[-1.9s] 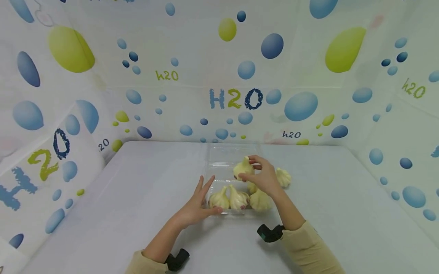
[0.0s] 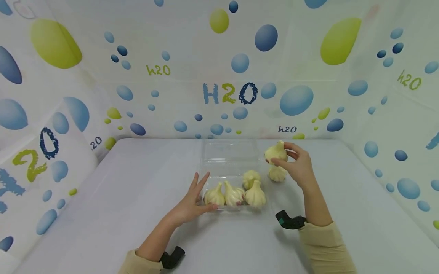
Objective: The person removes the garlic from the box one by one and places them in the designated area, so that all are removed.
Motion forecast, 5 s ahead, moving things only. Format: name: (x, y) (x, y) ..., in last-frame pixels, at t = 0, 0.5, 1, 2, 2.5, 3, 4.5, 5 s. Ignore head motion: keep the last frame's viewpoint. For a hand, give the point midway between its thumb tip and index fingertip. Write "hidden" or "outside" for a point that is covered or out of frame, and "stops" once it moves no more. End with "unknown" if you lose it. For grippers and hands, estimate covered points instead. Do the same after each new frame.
white garlic bulb: (276, 154) (289, 153) (296, 155) (297, 164) (295, 169) (293, 169) stops
right hand: (271, 151) (285, 149) (293, 152) (292, 161) (288, 165) (286, 167) (289, 161) (289, 155)

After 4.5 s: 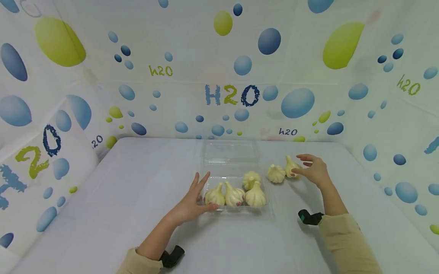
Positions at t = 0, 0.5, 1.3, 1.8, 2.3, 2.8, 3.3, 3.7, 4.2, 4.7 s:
right hand: (290, 163) (289, 157) (284, 155) (277, 157) (269, 158) (257, 162) (247, 167) (242, 170) (237, 173) (235, 174)

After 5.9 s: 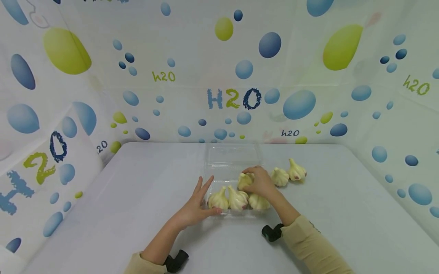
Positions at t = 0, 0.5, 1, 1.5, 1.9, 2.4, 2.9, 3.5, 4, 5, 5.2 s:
white garlic bulb: (246, 181) (246, 180) (250, 174) (258, 170) (267, 168) (276, 166) (288, 165) (300, 165) (309, 164) (318, 170) (318, 173)
right hand: (237, 181) (237, 178) (243, 173) (251, 169) (260, 167) (270, 164) (282, 162) (294, 163) (303, 160) (314, 167) (313, 170)

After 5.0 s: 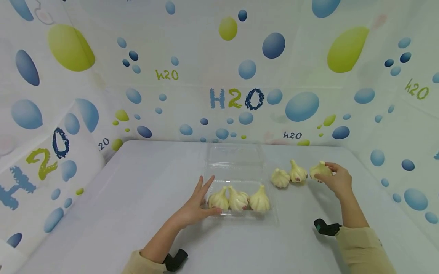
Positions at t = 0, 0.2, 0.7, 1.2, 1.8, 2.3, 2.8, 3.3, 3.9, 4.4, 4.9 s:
right hand: (315, 169) (315, 172) (314, 176) (316, 173) (316, 167) (307, 165) (292, 166) (277, 167) (256, 170) (237, 173) (218, 179)

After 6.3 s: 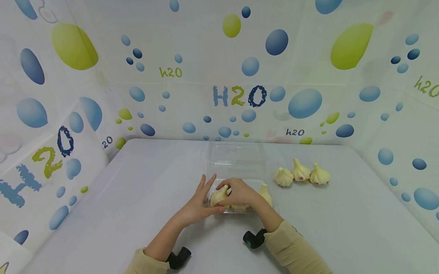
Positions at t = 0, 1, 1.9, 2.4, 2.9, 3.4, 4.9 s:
white garlic bulb: (220, 197) (222, 188) (233, 179) (246, 179) (260, 177) (273, 176) (293, 187)
right hand: (211, 198) (213, 190) (224, 179) (237, 180) (252, 177) (264, 176) (285, 188)

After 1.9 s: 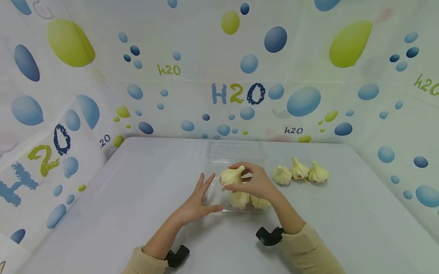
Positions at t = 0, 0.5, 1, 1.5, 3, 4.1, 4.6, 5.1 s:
white garlic bulb: (231, 177) (244, 177) (259, 175) (271, 174) (291, 186) stops
right hand: (223, 177) (235, 178) (251, 176) (262, 174) (283, 186) (284, 185) (293, 173) (281, 170)

